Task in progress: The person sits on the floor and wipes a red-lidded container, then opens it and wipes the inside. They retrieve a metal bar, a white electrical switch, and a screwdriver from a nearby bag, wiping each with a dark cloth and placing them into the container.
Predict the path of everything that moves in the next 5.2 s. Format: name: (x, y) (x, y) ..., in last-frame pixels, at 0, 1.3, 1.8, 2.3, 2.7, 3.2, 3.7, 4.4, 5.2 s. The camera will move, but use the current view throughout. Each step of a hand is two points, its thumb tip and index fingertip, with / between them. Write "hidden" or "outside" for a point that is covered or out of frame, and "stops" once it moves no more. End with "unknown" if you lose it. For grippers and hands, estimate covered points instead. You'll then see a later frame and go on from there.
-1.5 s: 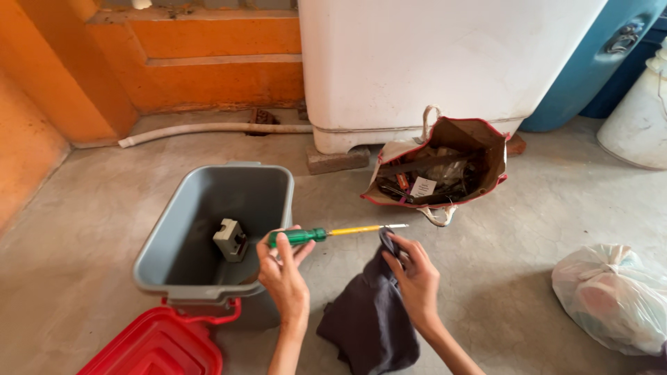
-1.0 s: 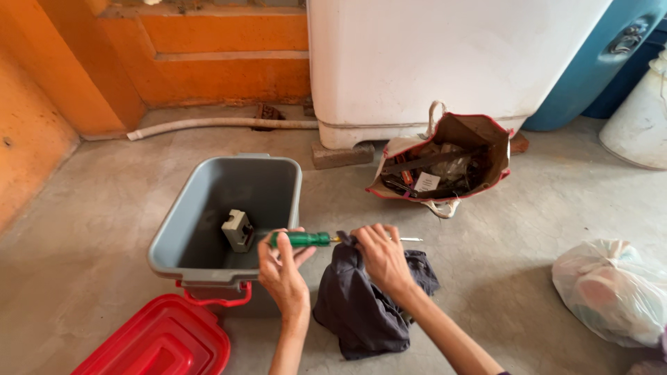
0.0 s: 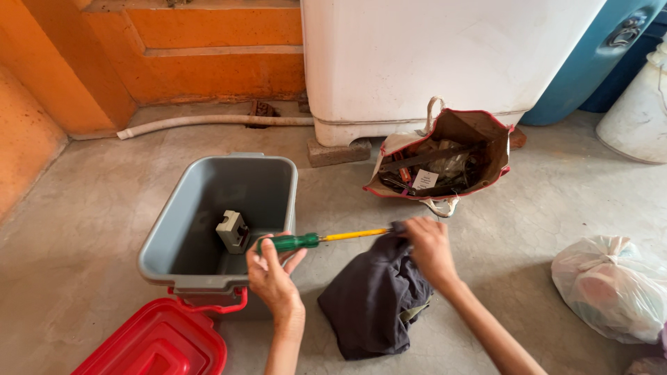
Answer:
green-handled screwdriver with yellow shaft: (336, 237) (364, 221) (330, 242) (324, 253) (337, 253) (334, 251) (326, 246) (324, 252) (327, 252)
dark cloth: (374, 295) (388, 307) (379, 307) (381, 307) (384, 308) (383, 306) (383, 307) (388, 307) (390, 305)
left hand: (267, 242)/(273, 237) (357, 259)/(375, 272) (343, 244)/(341, 236) (315, 246)/(321, 243) (333, 248)/(333, 244) (332, 245)/(327, 243) (357, 253)/(349, 247) (360, 255)/(351, 255) (362, 256)/(355, 253)
right hand: (414, 238)/(403, 228) (368, 244)/(371, 246) (353, 275)/(364, 265) (374, 277)/(369, 273) (376, 275)/(370, 273) (380, 295)/(380, 267) (383, 284)/(381, 265) (384, 284)/(374, 253) (379, 273)/(372, 249)

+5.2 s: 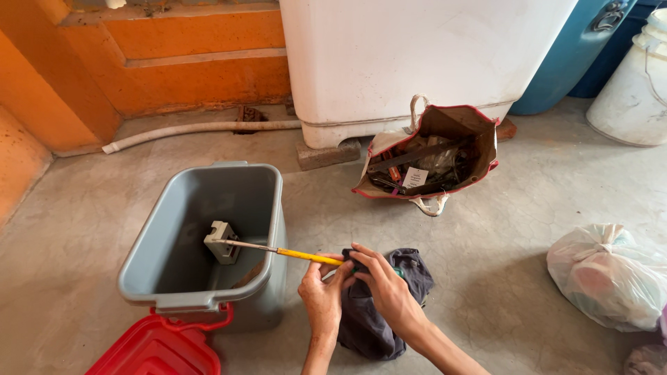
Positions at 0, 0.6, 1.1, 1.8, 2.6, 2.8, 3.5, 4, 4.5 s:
green-handled screwdriver with yellow shaft: (311, 257) (315, 261) (301, 260) (315, 261) (315, 260) (306, 257) (302, 256) (310, 260) (307, 242)
left hand: (347, 260)/(339, 257) (348, 261)/(341, 260) (343, 259)/(335, 259) (346, 263)/(342, 260) (326, 258)/(327, 256) (321, 257)/(321, 254) (317, 259)/(314, 250) (318, 258)/(323, 257) (340, 257)/(332, 243)
right hand: (363, 277)/(354, 253) (365, 282)/(364, 256) (371, 278)/(370, 253) (365, 274)/(363, 259) (358, 275)/(350, 256) (351, 280)/(347, 256) (364, 278)/(361, 262) (357, 280)/(356, 261) (370, 281)/(366, 273)

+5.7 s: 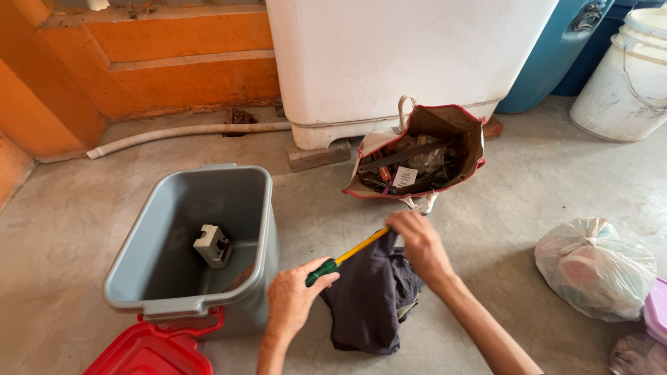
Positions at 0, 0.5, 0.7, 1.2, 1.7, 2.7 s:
green-handled screwdriver with yellow shaft: (356, 249) (371, 238) (352, 249) (353, 278) (349, 271) (347, 262)
dark cloth: (371, 294) (366, 305) (369, 293) (375, 297) (368, 286) (371, 308)
left hand: (338, 274)/(333, 265) (347, 274)/(337, 257) (334, 276)/(329, 262) (349, 285)/(353, 281) (347, 283)/(353, 282) (342, 276)/(351, 275)
right hand: (410, 231)/(390, 218) (360, 269)/(347, 249) (402, 235)/(379, 223) (401, 244)/(377, 234) (376, 215)/(373, 197) (349, 257)/(341, 252)

